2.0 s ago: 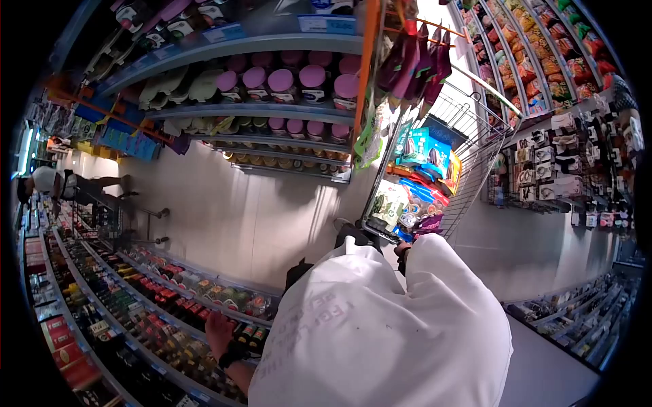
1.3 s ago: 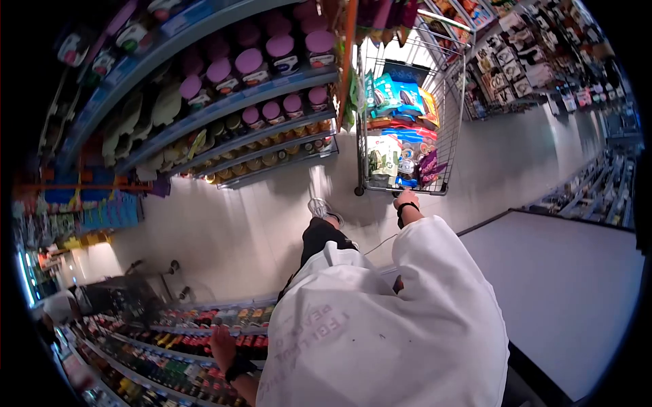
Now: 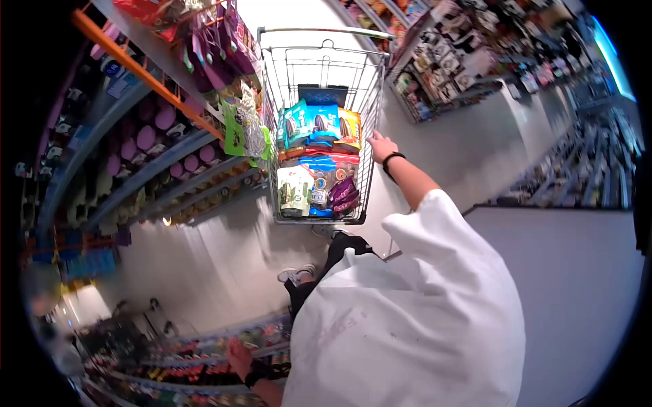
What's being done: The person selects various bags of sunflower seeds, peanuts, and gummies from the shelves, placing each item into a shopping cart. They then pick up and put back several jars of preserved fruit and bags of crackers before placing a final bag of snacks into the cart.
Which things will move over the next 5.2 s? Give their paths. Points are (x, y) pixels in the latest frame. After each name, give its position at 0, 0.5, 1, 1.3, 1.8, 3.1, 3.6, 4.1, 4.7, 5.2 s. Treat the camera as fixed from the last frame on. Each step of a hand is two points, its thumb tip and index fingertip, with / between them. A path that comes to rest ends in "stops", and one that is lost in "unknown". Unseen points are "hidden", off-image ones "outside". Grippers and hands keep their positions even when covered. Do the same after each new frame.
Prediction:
wire shopping cart: (321, 140) (323, 135) (330, 135) (327, 142) (318, 157) (298, 156) stops
left hand: (226, 342)/(229, 337) (240, 346)/(246, 339) (248, 336)/(251, 330) (262, 350)/(263, 343) (271, 351)/(273, 348) unknown
right hand: (377, 151)/(367, 137) (370, 137)/(372, 136) (379, 163)/(380, 147) (378, 170)/(377, 153) (361, 180)/(359, 185) unknown

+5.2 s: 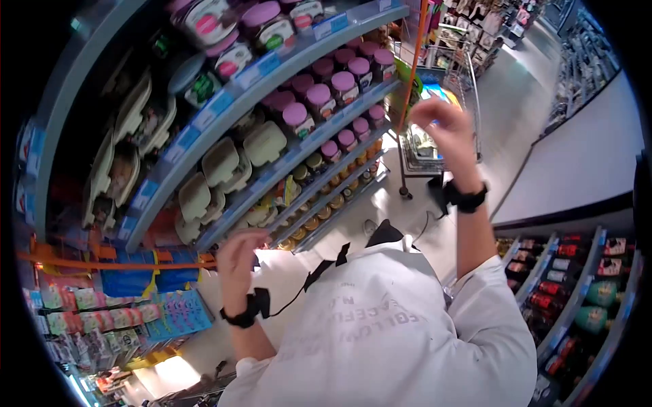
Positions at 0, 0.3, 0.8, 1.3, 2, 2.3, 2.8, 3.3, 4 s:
left hand: (248, 240)/(257, 235) (298, 147)/(297, 136) (309, 113)/(299, 98) (305, 115)/(295, 99) (327, 106)/(323, 86) (329, 104)/(323, 85) (345, 97)/(340, 74) (344, 80)/(336, 67) (354, 83)/(341, 72)
right hand: (414, 117)/(414, 109) (362, 119)/(360, 113) (355, 84)/(348, 71) (325, 99)/(313, 93) (350, 83)/(342, 71) (366, 78)/(357, 61) (370, 72)/(360, 62) (367, 69)/(360, 58) (383, 60)/(381, 58)

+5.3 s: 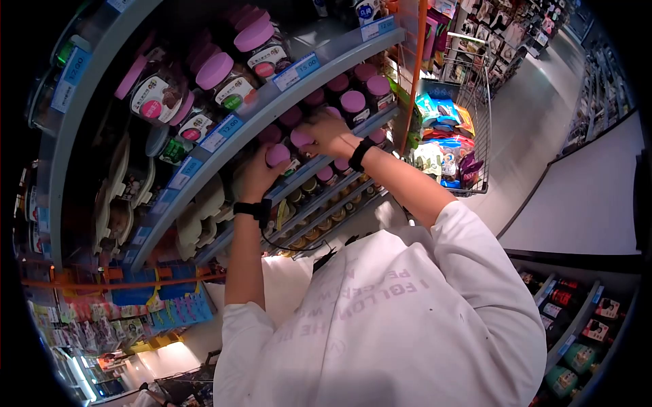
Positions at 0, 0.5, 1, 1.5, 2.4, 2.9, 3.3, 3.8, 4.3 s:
left hand: (285, 157)/(271, 144) (274, 129)/(269, 114) (274, 132)/(268, 121) (304, 138)/(293, 115) (310, 145)/(298, 116) (309, 148)/(301, 121) (310, 147)/(301, 119) (324, 227)/(324, 219) (311, 277)/(314, 274)
right hand: (308, 143)/(301, 125) (274, 105)/(276, 97) (281, 116)/(276, 110) (299, 92)/(298, 87) (341, 70)/(338, 61) (350, 64)/(350, 51) (332, 104)/(328, 84) (387, 173)/(385, 167) (398, 213)/(397, 210)

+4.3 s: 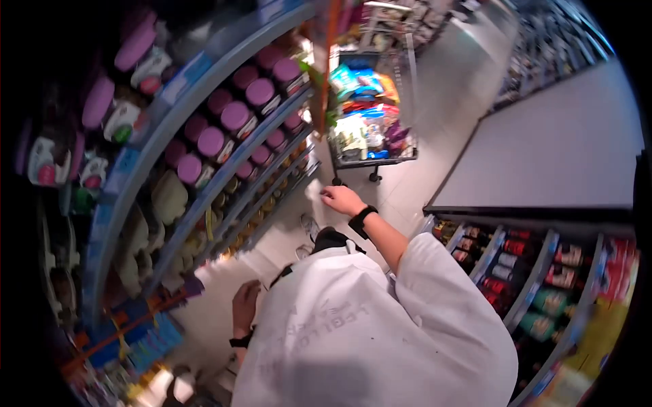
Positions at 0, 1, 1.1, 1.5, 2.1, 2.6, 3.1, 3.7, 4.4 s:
left hand: (255, 285)/(257, 281) (470, 203)/(469, 208) (486, 202)/(484, 206) (520, 161)/(519, 166) (507, 56)/(507, 60) (500, 41)/(500, 44) (485, 9)/(486, 11) outside outside
right hand: (326, 199)/(325, 195) (453, 258)/(449, 261) (458, 259)/(454, 259) (442, 286)/(438, 285) (494, 180)/(490, 181) (510, 129)/(506, 130) (520, 83)/(518, 84) (511, 55)/(509, 56) outside

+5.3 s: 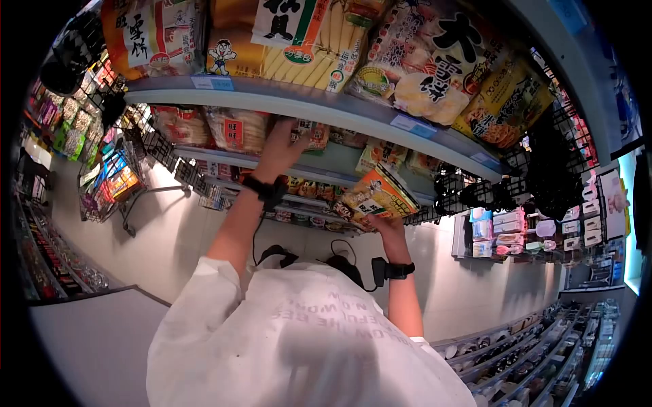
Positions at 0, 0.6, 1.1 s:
orange rice cracker bag: (377, 197) (364, 164) (342, 144)
left hand: (308, 134)/(303, 124) (305, 119)/(296, 113) (306, 127)/(294, 113)
right hand: (372, 213)/(375, 200) (364, 180)/(368, 175) (347, 142)/(363, 141)

